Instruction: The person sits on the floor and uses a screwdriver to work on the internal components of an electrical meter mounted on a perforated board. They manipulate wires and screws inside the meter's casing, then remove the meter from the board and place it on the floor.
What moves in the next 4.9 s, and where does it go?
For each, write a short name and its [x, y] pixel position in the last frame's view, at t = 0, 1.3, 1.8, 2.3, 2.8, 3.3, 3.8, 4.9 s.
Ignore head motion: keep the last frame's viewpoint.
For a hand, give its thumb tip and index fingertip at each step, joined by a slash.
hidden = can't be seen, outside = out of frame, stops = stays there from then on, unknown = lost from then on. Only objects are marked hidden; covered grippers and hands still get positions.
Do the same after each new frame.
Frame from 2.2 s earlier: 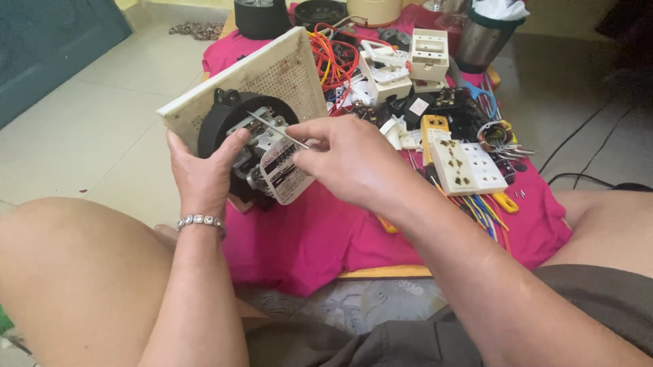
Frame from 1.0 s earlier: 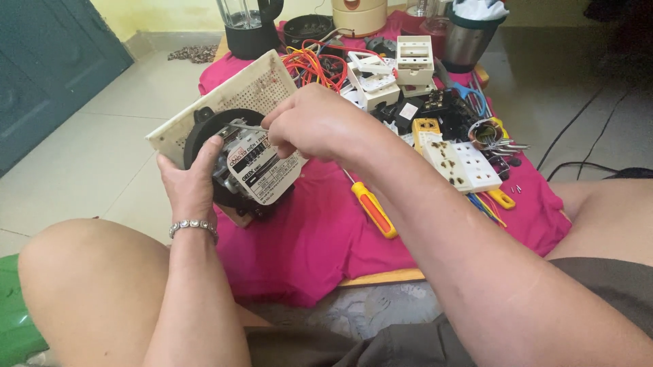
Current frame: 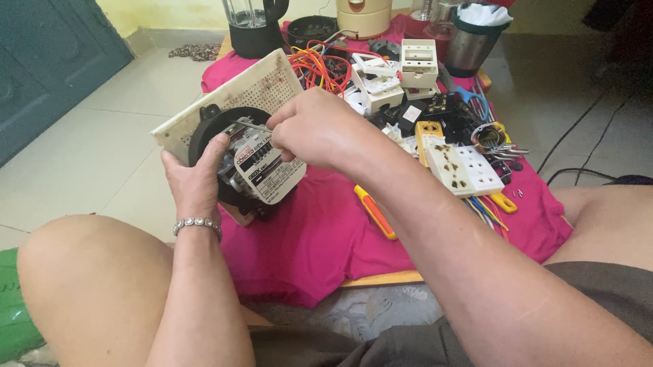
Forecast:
red-handled screwdriver: [267, 131] [276, 141] [265, 129] [265, 129] [266, 130] [263, 132] [273, 142] [300, 149]
left hand: [222, 139]/[191, 140] [224, 139]/[191, 139] [231, 130]/[184, 135] [231, 130]/[184, 138] [232, 134]/[187, 139] [234, 132]/[179, 140] [227, 141]/[192, 143] [236, 144]/[195, 142]
right hand: [283, 143]/[269, 140] [286, 156]/[274, 143] [277, 141]/[263, 138] [282, 140]/[265, 138] [278, 140]/[265, 137] [277, 138]/[263, 146] [280, 145]/[274, 145] [307, 152]/[298, 138]

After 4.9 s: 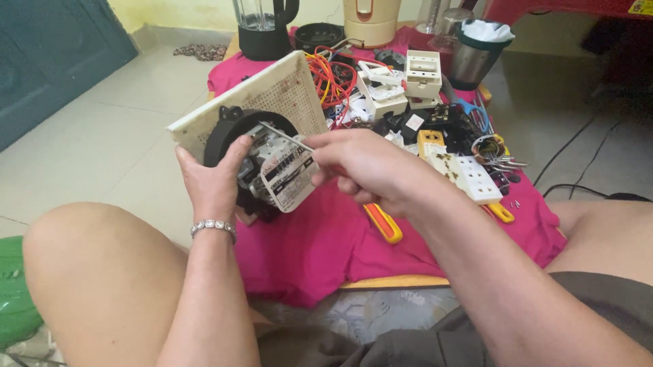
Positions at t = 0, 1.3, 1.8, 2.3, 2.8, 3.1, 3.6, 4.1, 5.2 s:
red-handled screwdriver: [310, 150] [333, 163] [364, 156] [322, 127] [284, 117] [283, 117] [285, 127] [306, 141] [320, 152]
left hand: [246, 142]/[204, 139] [212, 117]/[184, 135] [228, 120]/[185, 138] [212, 125]/[198, 138] [211, 126]/[201, 137] [211, 126]/[201, 137] [225, 120]/[196, 135] [234, 127]/[195, 132] [237, 134]/[208, 136]
right hand: [318, 152]/[308, 139] [305, 145]/[300, 172] [368, 166]/[368, 149] [339, 130]/[334, 116] [302, 114]/[305, 113] [301, 113]/[303, 115] [296, 129]/[292, 135] [320, 148]/[302, 142] [327, 160]/[326, 151]

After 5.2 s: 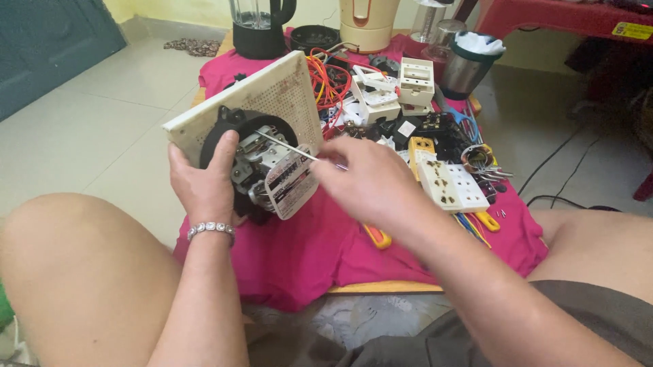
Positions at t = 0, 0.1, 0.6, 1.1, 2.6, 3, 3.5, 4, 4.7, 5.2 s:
red-handled screwdriver: [314, 159] [314, 163] [316, 167] [320, 164] [323, 167] [361, 169] [381, 203] [342, 206] [299, 229] [299, 229]
left hand: [231, 137]/[201, 138] [233, 138]/[204, 141] [242, 134]/[177, 139] [244, 135]/[178, 140] [245, 136]/[179, 139] [241, 138]/[188, 138] [243, 132]/[174, 139] [235, 139]/[202, 139] stops
right hand: [321, 168]/[321, 159] [324, 171]/[315, 170] [329, 175]/[319, 173] [322, 178]/[316, 162] [335, 176]/[325, 169] [378, 175]/[367, 170] [391, 210]/[385, 207] [361, 218]/[358, 203] [324, 164]/[330, 158] [316, 147]/[288, 184]

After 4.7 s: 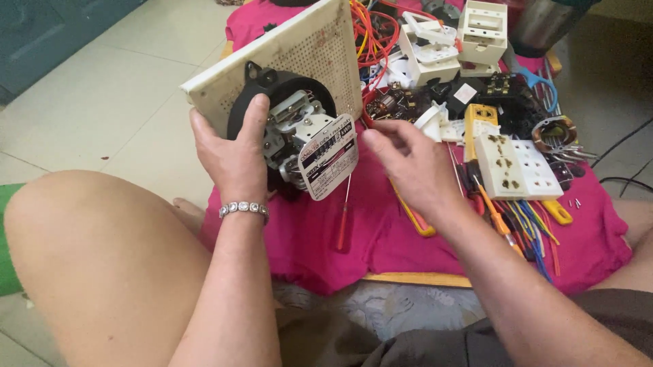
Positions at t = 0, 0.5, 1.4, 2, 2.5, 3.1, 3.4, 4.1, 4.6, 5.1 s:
black electric meter with white faceplate: [300, 137] [293, 140] [291, 135] [287, 131] [301, 139] [344, 172] [371, 162] [453, 136] [461, 140] [401, 156]
white perforated board: [281, 87] [275, 88] [274, 88] [273, 82] [273, 83] [267, 89] [256, 110] [306, 152] [323, 189] [319, 192]
left hand: [261, 101]/[222, 105] [260, 103]/[222, 103] [262, 102]/[227, 103] [214, 90]/[211, 97] [205, 92]/[228, 114] [201, 97]/[198, 94] [194, 118]/[208, 120] [232, 147]/[240, 144] [258, 169]/[249, 182] [255, 162]/[243, 149]
right hand: [367, 138]/[373, 129] [357, 116]/[321, 157] [328, 133]/[298, 154] [334, 117]/[292, 144] [354, 119]/[303, 153] [397, 149]/[341, 178] [430, 129]/[363, 149] [491, 118]/[439, 110] [500, 120]/[447, 120] [439, 128]/[384, 136]

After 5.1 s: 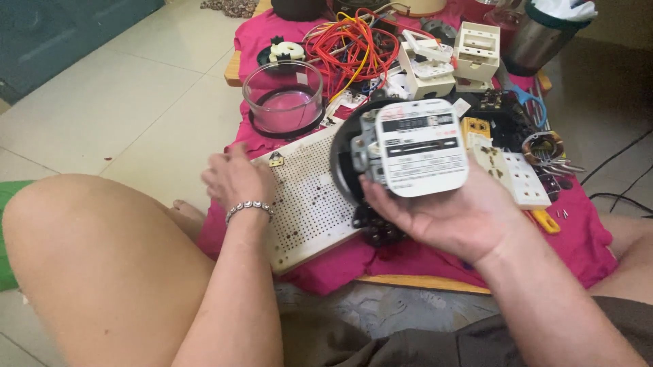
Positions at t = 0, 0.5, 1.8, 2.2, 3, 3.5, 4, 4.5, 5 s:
black electric meter with white faceplate: [398, 161] [322, 180] [364, 203] [364, 203] [364, 203] [364, 203] [346, 188] [348, 190] [340, 182]
small metal hanger bracket: [276, 159] [272, 155] [276, 159] [267, 145] [393, 169] [446, 170] hidden hidden hidden
left hand: [258, 164]/[247, 152] [274, 158]/[270, 150] [278, 167]/[269, 157] [264, 143]/[256, 142] [391, 158]/[384, 147] [342, 122]/[338, 110] [291, 147]/[296, 159] [274, 128]/[306, 136] [299, 173]/[294, 144]
right hand: [435, 138]/[383, 143] [353, 138]/[325, 153] [433, 195]/[404, 191] [443, 193]/[420, 190] [417, 176]/[405, 161] [460, 171]/[461, 165] [399, 165]/[408, 162] [383, 176]/[394, 173] [385, 168]/[383, 148]

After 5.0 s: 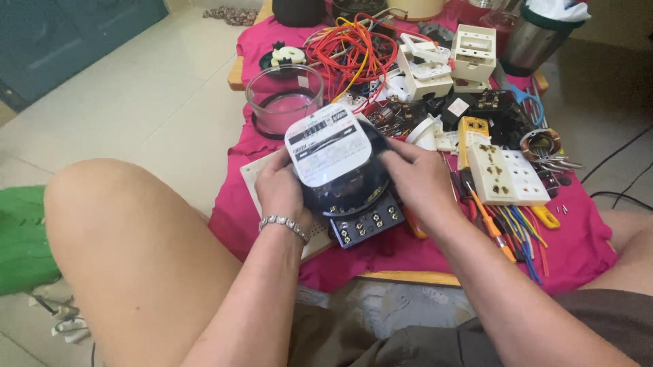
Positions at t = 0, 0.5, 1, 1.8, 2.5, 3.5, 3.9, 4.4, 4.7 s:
black electric meter with white faceplate: [339, 170] [367, 158] [482, 123] [458, 118] [383, 126] [340, 148] stops
left hand: [300, 167]/[294, 140] [319, 153]/[316, 133] [349, 146]/[357, 140] [351, 147]/[360, 143] [377, 131]/[323, 106] [347, 164]/[298, 138] stops
right hand: [382, 159]/[380, 142] [392, 155]/[405, 125] [514, 124]/[548, 67] [489, 135]/[507, 61] [407, 134]/[410, 133] [370, 151]/[379, 156] [400, 150]/[393, 143] [401, 149]/[399, 143] [441, 156]/[443, 154]

